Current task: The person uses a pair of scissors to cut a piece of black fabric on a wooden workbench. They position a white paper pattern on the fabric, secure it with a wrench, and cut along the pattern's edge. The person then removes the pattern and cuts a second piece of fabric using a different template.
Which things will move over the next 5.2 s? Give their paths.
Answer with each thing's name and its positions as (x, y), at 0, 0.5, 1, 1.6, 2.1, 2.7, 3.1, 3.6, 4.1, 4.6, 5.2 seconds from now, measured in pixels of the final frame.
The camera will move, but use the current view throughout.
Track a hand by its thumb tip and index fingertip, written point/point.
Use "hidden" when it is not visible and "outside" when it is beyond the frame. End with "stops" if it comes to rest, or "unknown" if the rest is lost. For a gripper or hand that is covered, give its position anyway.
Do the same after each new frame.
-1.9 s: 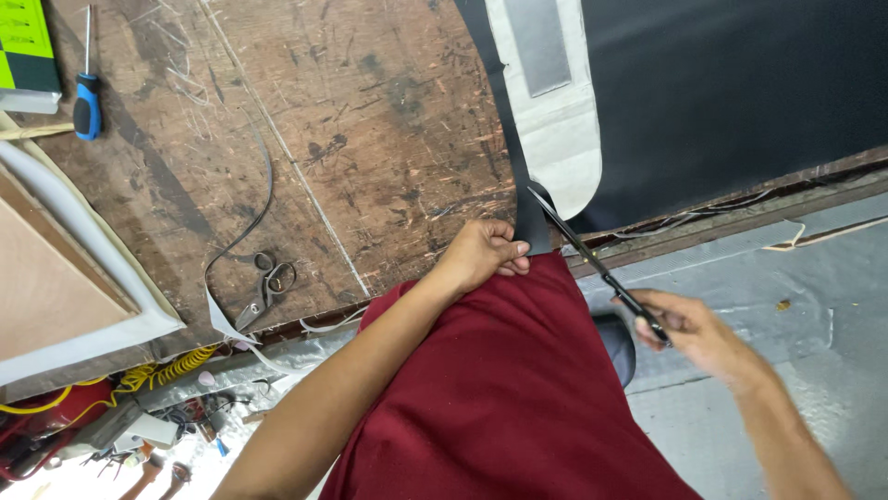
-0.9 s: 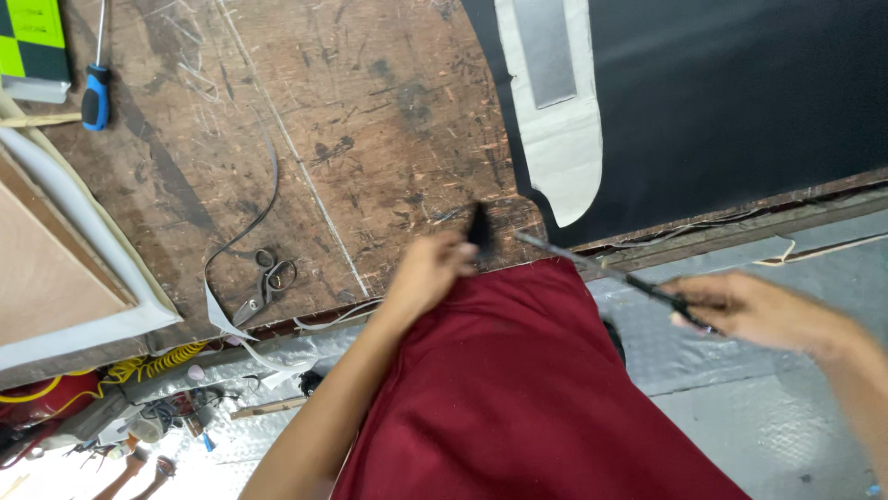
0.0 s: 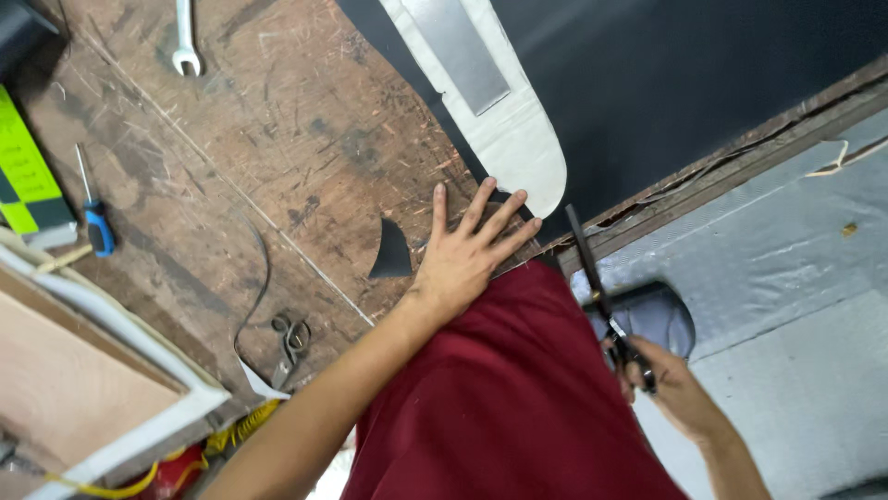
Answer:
large black tailor's shears: (605, 306) (542, 300) (540, 273) (545, 244) (541, 229) (529, 203) (531, 201) (508, 174) (491, 157) (440, 78) (418, 35)
long tapered black fabric strip: hidden hidden hidden hidden hidden (483, 164) (477, 158) (447, 128) (419, 92) (358, 3) outside
left hand: (491, 253)/(538, 220) (449, 208)/(453, 194) (485, 199)/(488, 194) (490, 183)/(493, 184) (495, 183)/(495, 184) (499, 202)/(501, 204) (491, 205)/(491, 207) (465, 210)/(468, 210) (459, 219)/(457, 213) (438, 221)/(434, 219) (411, 243)/(410, 238)
right hand: (625, 368)/(606, 350) (554, 358)/(544, 339) (559, 330)/(547, 303) (571, 300)/(561, 276) (565, 284)/(553, 264) (559, 263)/(541, 247) (556, 263)/(540, 245) (530, 232)/(519, 216) (512, 205)/(500, 195) (460, 127)/(452, 124) (437, 94)/(431, 89)

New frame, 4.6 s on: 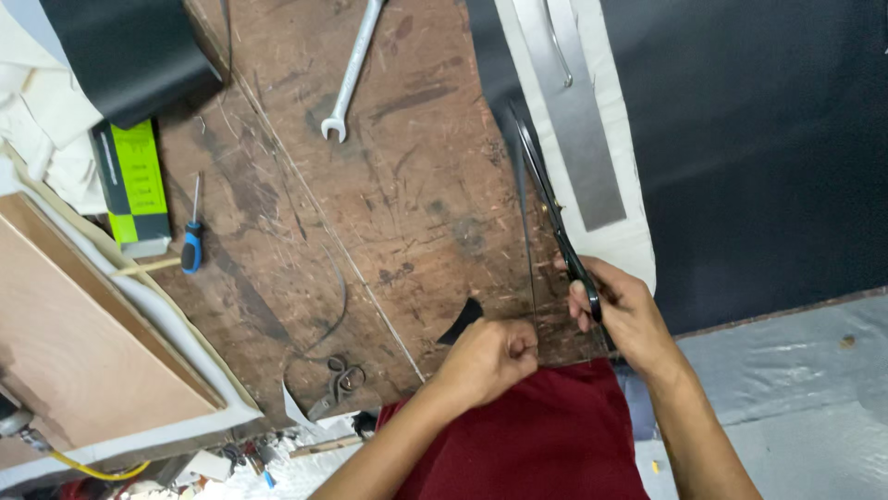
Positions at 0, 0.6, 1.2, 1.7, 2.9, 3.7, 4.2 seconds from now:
large black tailor's shears: (558, 226) (544, 179) (524, 119) (519, 65) (549, 119) (571, 357) (539, 360)
long tapered black fabric strip: (522, 187) (517, 148) (491, 128) (480, 135) (435, 96) (446, 76) (446, 76)
left hand: (532, 361)/(526, 354) (509, 384)/(507, 376) (484, 387)/(484, 383) (469, 409)/(463, 408) (332, 328)/(335, 323) (578, 280)/(629, 270) (588, 273)/(630, 274)
right hand: (572, 284)/(557, 265) (555, 246)/(543, 227) (533, 190)/(519, 179) (525, 127)/(509, 123) (560, 193)/(544, 182) (550, 399)/(533, 374) (513, 404)/(505, 373)

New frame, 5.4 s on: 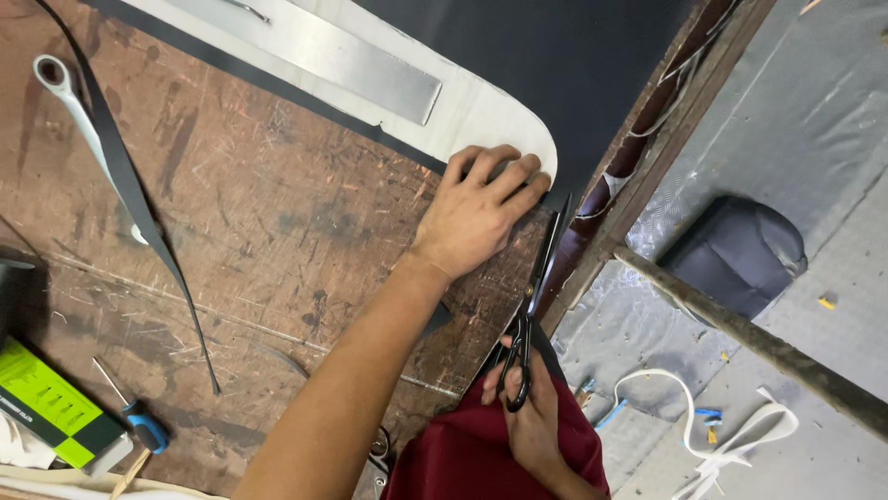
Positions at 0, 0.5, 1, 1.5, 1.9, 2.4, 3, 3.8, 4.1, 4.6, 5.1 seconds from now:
large black tailor's shears: (530, 306) (534, 299) (561, 286) (580, 266) (594, 245) (625, 213) (643, 157) (617, 103) (598, 71) (539, 26) outside
left hand: (511, 218)/(545, 177) (513, 212)/(541, 180) (512, 214)/(543, 180) (514, 215)/(542, 181) (515, 201)/(542, 171) (524, 197)/(550, 167) (533, 187)/(557, 155) (534, 173)/(563, 142) (540, 169)/(563, 141) (539, 164)/(558, 142) (541, 169)/(554, 143)
right hand: (516, 367)/(504, 338) (524, 362)/(508, 335) (555, 354)/(543, 332) (586, 338)/(571, 317) (609, 313)/(591, 296) (660, 278)/(635, 261) (693, 213)/(665, 202) (690, 150)/(653, 141) (664, 113)/(637, 109) (608, 64)/(584, 68) (542, 25)/(530, 36)

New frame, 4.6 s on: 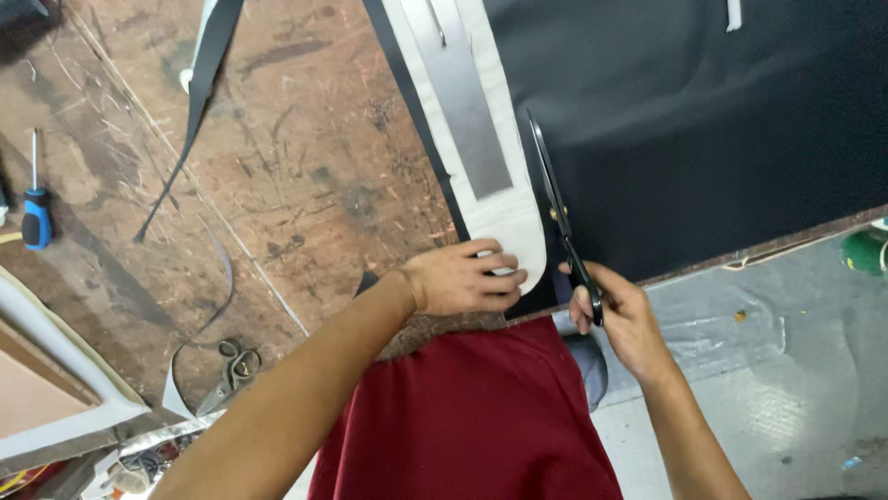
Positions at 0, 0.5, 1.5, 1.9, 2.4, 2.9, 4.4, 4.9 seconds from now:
large black tailor's shears: (562, 222) (547, 166) (518, 99) (501, 46) (501, 34) outside outside outside
left hand: (486, 297)/(509, 295) (485, 302)/(506, 295) outside outside outside outside outside outside
right hand: (574, 289)/(561, 270) (563, 237)/(552, 224) (528, 161)/(520, 150) (512, 110)/(505, 104) (514, 95)/(506, 91) outside outside outside

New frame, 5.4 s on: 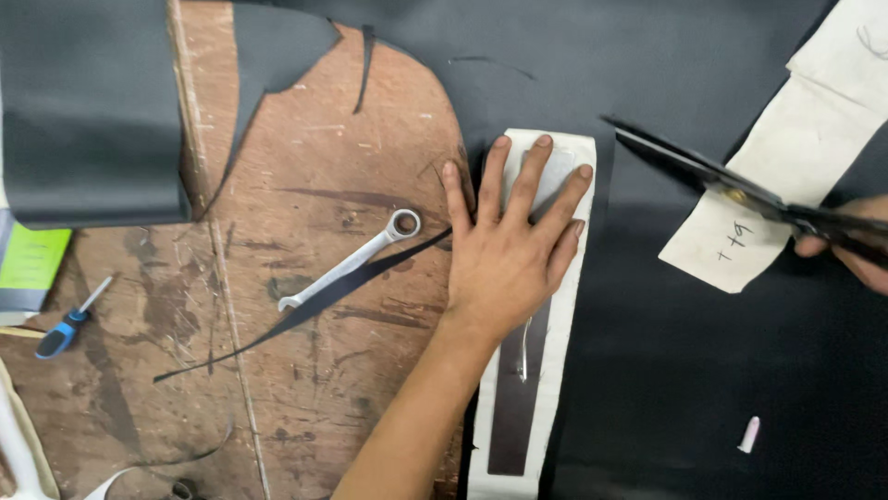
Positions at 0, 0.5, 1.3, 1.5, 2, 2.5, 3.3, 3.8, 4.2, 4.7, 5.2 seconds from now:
large black tailor's shears: (756, 199) (740, 147) (715, 140) (682, 131) (459, 244) (702, 441) outside outside (572, 494) (527, 493) (551, 486)
small triangular black fabric scrap: hidden hidden hidden hidden hidden hidden (382, 433) (279, 363) stops
long tapered black fabric strip: (312, 307) (312, 307) (312, 307) (312, 307) (312, 307) (374, 330) (342, 395) (231, 328) (234, 335) (218, 310) (292, 413)
thin curved fabric strip with pale triangular end: (173, 462) (173, 462) (173, 462) (173, 462) (173, 462) (173, 462) (173, 462) (173, 462) (119, 479) (150, 468) (200, 442)
small metal scissors: hidden hidden hidden hidden outside outside outside outside (218, 436) (236, 376) (254, 346)
left hand: (578, 230)/(584, 175) (579, 230)/(583, 178) (574, 230)/(578, 178) (572, 229)/(576, 176) (582, 234)/(568, 167) (428, 379)/(422, 354) (382, 468)/(355, 444) (248, 390)/(236, 372) (213, 401)/(204, 389) (192, 400)/(180, 392) (258, 440)/(252, 430)
right hand: (803, 248)/(788, 254) (793, 162)/(780, 177) (805, 164)/(777, 150) (794, 163)/(746, 150) (604, 275)/(560, 251) outside/(674, 474) outside outside outside outside outside/(540, 493)

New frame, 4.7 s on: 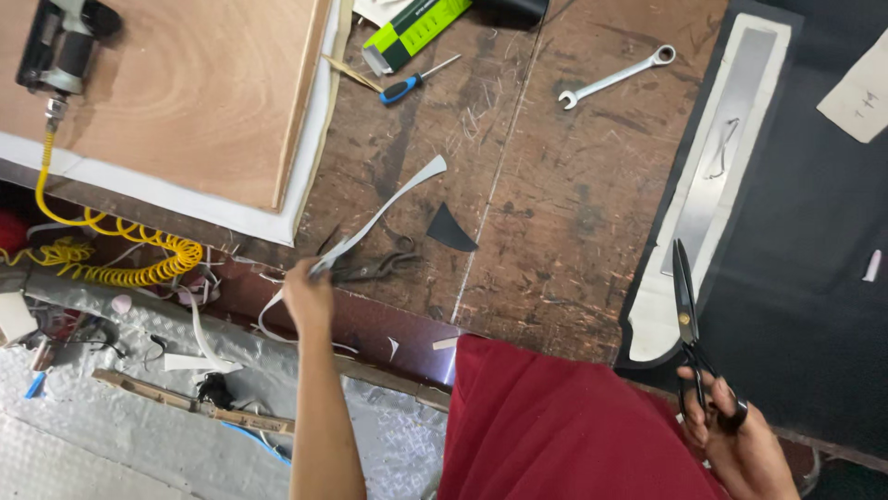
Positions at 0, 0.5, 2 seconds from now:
large black tailor's shears: (690, 333) (702, 344) (734, 356)
long tapered black fabric strip: (382, 211) (363, 361) hidden
thin curved fabric strip with pale triangular end: (275, 303) (297, 326) hidden
left hand: (323, 273)/(317, 262) (329, 368)/(323, 360) outside
right hand: (723, 380)/(680, 377) (717, 390)/(680, 381) (714, 370)/(701, 354)

